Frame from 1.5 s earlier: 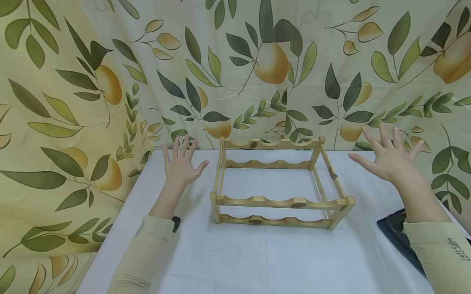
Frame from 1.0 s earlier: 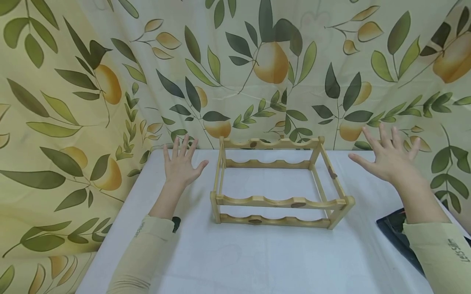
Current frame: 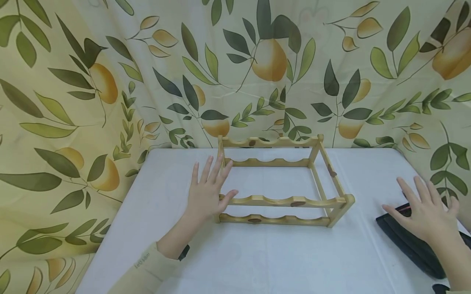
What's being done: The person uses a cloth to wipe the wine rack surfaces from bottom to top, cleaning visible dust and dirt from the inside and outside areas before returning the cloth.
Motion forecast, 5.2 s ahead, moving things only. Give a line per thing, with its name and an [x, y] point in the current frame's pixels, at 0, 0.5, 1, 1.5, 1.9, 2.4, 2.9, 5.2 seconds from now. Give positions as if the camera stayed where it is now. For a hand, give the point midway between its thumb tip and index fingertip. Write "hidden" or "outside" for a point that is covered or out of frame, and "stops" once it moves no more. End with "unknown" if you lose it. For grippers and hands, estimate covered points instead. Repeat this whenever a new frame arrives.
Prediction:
dark cloth with pink lining: [416, 243] [416, 243] [417, 230] [416, 228] [415, 225] [414, 222] [407, 214] [308, 194]
left hand: [242, 176] [250, 190] [251, 196] [250, 198] stops
right hand: [399, 191] [412, 216] [412, 224] [410, 229] [414, 229] [414, 228] [412, 220] [315, 212]

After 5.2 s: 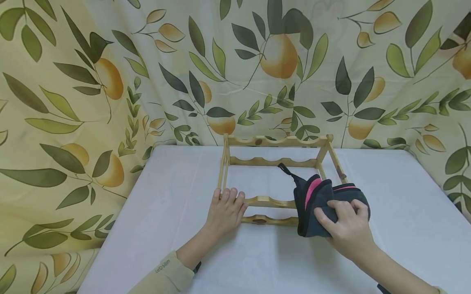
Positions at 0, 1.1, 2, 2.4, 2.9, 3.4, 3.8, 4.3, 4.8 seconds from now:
dark cloth with pink lining: [329, 207] [315, 203] [314, 200] [314, 200] [314, 201] [322, 200] [315, 212] [312, 215] [316, 211]
right hand: [325, 217] [303, 215] [302, 211] [302, 211] [305, 210] [316, 209] [312, 223] [304, 222] [307, 225]

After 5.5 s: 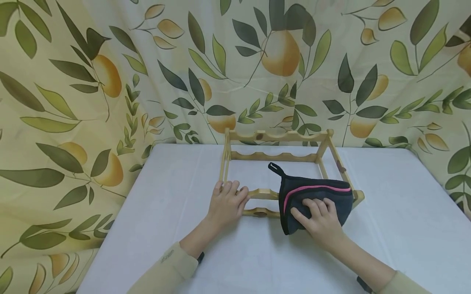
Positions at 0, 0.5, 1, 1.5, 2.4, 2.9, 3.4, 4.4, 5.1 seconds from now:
dark cloth with pink lining: [313, 203] [312, 189] [314, 191] [312, 186] [303, 205] [277, 205] [266, 201] [268, 199] [278, 202]
wooden wine rack: [282, 174] [283, 164] stops
left hand: [255, 193] [257, 181] [257, 181] [258, 181] [254, 179] stops
right hand: [304, 213] [303, 199] [303, 200] [301, 198] [296, 217] [273, 213] [261, 208] [263, 204] [273, 203]

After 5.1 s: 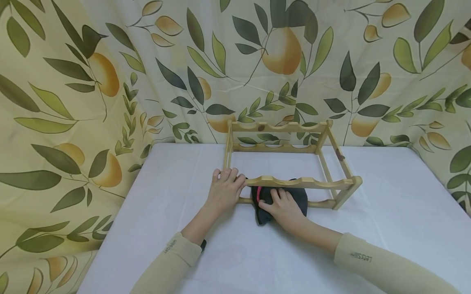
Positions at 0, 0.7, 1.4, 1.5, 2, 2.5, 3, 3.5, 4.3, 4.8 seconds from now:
dark cloth with pink lining: [279, 203] [273, 204] [274, 203] [277, 204] [280, 211] [272, 211] [278, 211] [269, 210] [264, 208] [276, 210]
right hand: [274, 203] [267, 208] [270, 205] [273, 205] [277, 214] [267, 218] [272, 217] [264, 215] [258, 212] [269, 214]

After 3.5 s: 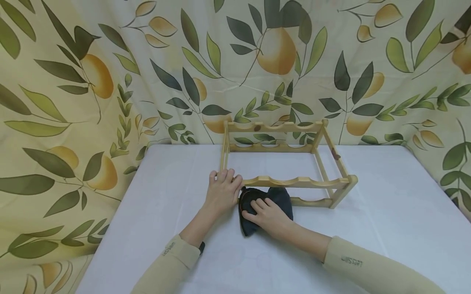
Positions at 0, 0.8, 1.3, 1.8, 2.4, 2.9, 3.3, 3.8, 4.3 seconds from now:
dark cloth with pink lining: [266, 210] [260, 209] [273, 210] [286, 214] [309, 204] [310, 166] [295, 145] [276, 137] [266, 136]
wooden wine rack: [280, 163] [281, 164] [280, 164] [281, 164] [281, 164] [281, 163] [280, 169] [279, 173] [280, 176]
left hand: [248, 181] [248, 181] [249, 181] [249, 181] [249, 181] [249, 182] [248, 188] [246, 194] [245, 199]
right hand: [261, 215] [255, 212] [266, 215] [282, 221] [302, 213] [299, 172] [287, 153] [270, 147] [263, 147]

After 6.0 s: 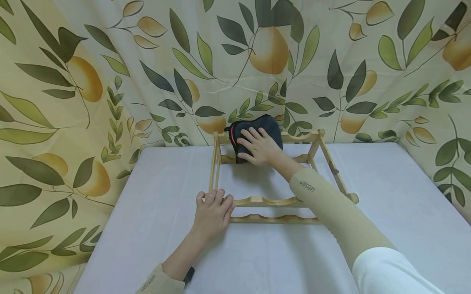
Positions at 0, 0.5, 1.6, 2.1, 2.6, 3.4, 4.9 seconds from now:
dark cloth with pink lining: [256, 138] [257, 137] [258, 137] [266, 139] [268, 138] [275, 139] [273, 138]
right hand: [247, 148] [254, 144] [250, 146] [254, 148] [257, 152] [262, 152] [261, 151]

